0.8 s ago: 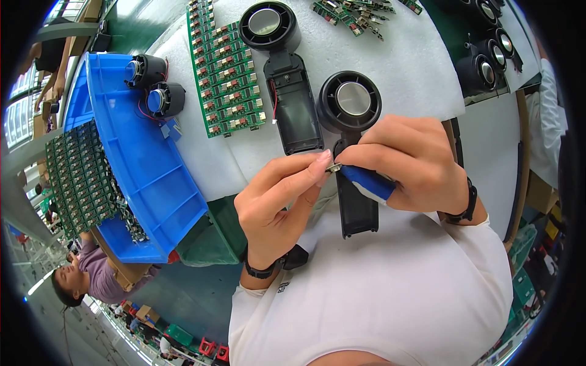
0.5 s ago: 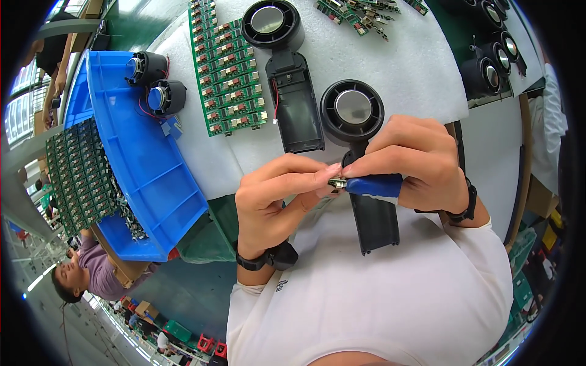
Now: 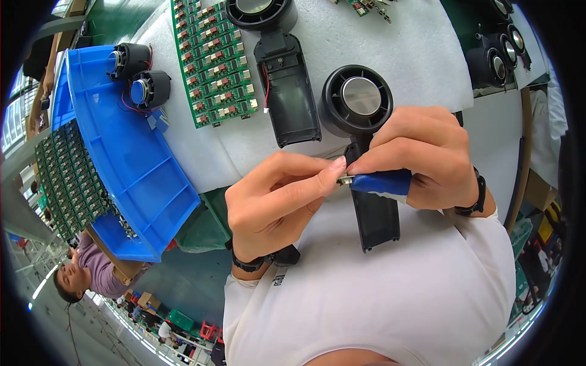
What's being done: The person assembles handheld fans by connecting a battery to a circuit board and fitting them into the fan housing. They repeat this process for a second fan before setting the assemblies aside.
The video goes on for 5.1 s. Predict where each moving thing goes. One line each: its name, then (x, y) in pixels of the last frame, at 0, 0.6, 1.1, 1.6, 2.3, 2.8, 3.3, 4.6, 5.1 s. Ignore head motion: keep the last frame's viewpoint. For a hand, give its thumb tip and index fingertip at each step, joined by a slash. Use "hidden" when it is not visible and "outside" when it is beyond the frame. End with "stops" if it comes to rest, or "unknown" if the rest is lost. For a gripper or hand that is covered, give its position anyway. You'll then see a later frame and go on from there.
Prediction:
black handheld fan housing: (365, 151) (366, 148) outside outside stops
black handheld fan housing: hidden hidden outside outside hidden (463, 60) (439, 76) stops
small green circuit board: (345, 180) (342, 164) hidden hidden hidden hidden hidden hidden hidden
small green circuit board: hidden hidden hidden hidden hidden outside outside (403, 72) (391, 69)
left hand: (323, 184)/(344, 167) (325, 184)/(330, 150) (288, 100)/(263, 79) (306, 87)/(286, 98) (294, 20)/(268, 13) outside outside (415, 83)/(416, 55) (395, 84)/(403, 48)
right hand: (364, 179)/(362, 167) (377, 121)/(341, 64) unknown

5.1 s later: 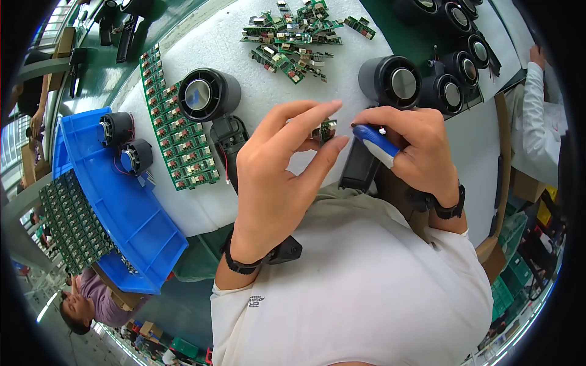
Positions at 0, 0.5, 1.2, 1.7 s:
small green circuit board: (325, 130) (344, 138) (342, 139) (354, 146)
left hand: (331, 142)/(336, 107) (340, 150)/(342, 119) (341, 151)/(341, 128) (347, 161)/(356, 131)
right hand: (374, 136)/(360, 121) (373, 146)/(360, 136) (377, 152)/(371, 140) (378, 156)/(372, 143)

